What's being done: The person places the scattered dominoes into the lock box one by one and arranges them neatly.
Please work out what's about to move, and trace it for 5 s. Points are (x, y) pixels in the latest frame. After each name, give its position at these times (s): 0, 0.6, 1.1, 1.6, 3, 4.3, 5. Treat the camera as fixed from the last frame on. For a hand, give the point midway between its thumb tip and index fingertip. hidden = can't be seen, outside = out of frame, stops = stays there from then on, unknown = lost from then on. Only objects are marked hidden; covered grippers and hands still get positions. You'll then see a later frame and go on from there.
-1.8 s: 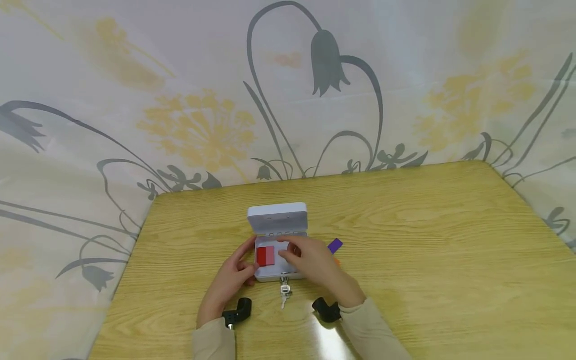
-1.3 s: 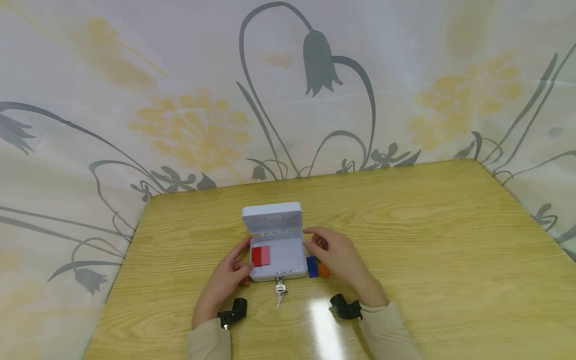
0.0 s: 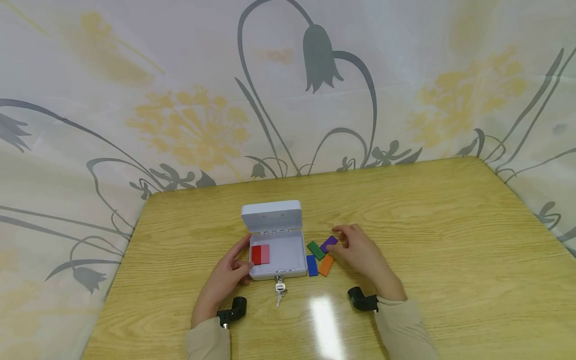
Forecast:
purple domino: (328, 244) (330, 241) (331, 240) (333, 239) (324, 235) (295, 244) (282, 244)
right hand: (331, 239) (331, 239) (332, 238) (332, 239) (323, 235) (294, 245) (282, 245)

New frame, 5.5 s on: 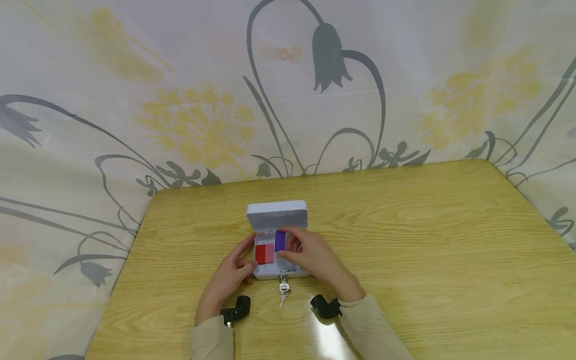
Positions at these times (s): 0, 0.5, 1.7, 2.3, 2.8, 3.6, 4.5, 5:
purple domino: (280, 241) (278, 243) (277, 255) stops
right hand: (280, 242) (278, 245) (281, 259) (281, 257) (277, 251) (289, 240) (324, 249) (330, 255)

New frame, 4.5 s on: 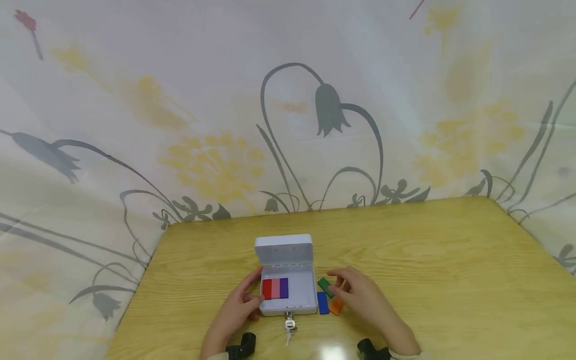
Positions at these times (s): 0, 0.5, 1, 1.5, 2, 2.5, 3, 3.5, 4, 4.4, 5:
orange domino: (337, 305) (337, 305) (335, 302) (337, 301) (338, 299) (339, 296) (338, 288) (331, 283) (319, 279) (313, 277) (304, 275)
right hand: (330, 280) (336, 286) (332, 293) (334, 295) (337, 295) (339, 295) (338, 289) (331, 282) (321, 279) (315, 278) (306, 277)

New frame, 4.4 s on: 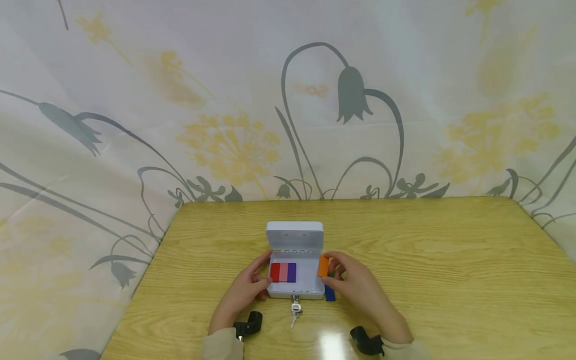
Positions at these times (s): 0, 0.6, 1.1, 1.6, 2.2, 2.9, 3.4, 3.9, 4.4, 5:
orange domino: (323, 266) (314, 263) (310, 262) (307, 266) (304, 268) (301, 270) stops
right hand: (324, 267) (315, 265) (310, 264) (307, 267) (305, 270) stops

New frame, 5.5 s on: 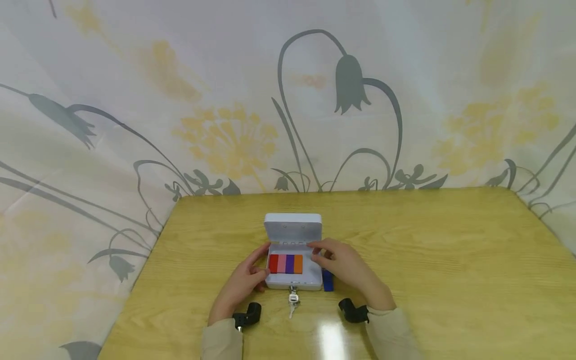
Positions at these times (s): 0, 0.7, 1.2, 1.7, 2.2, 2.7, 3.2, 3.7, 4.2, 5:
green domino: hidden (332, 266) (332, 266) (331, 266) (331, 267) (332, 265) (332, 264) (332, 261) (329, 253) (320, 255)
right hand: (312, 253) (329, 253) (332, 261) (332, 264) (332, 266) (333, 265) (334, 265) (334, 262) (330, 254) (322, 257)

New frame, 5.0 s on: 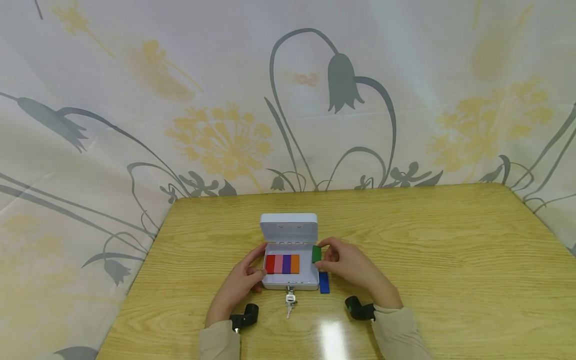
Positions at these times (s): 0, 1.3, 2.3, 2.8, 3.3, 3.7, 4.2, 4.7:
green domino: (317, 254) (306, 258) (304, 260) stops
right hand: (318, 256) (308, 260) stops

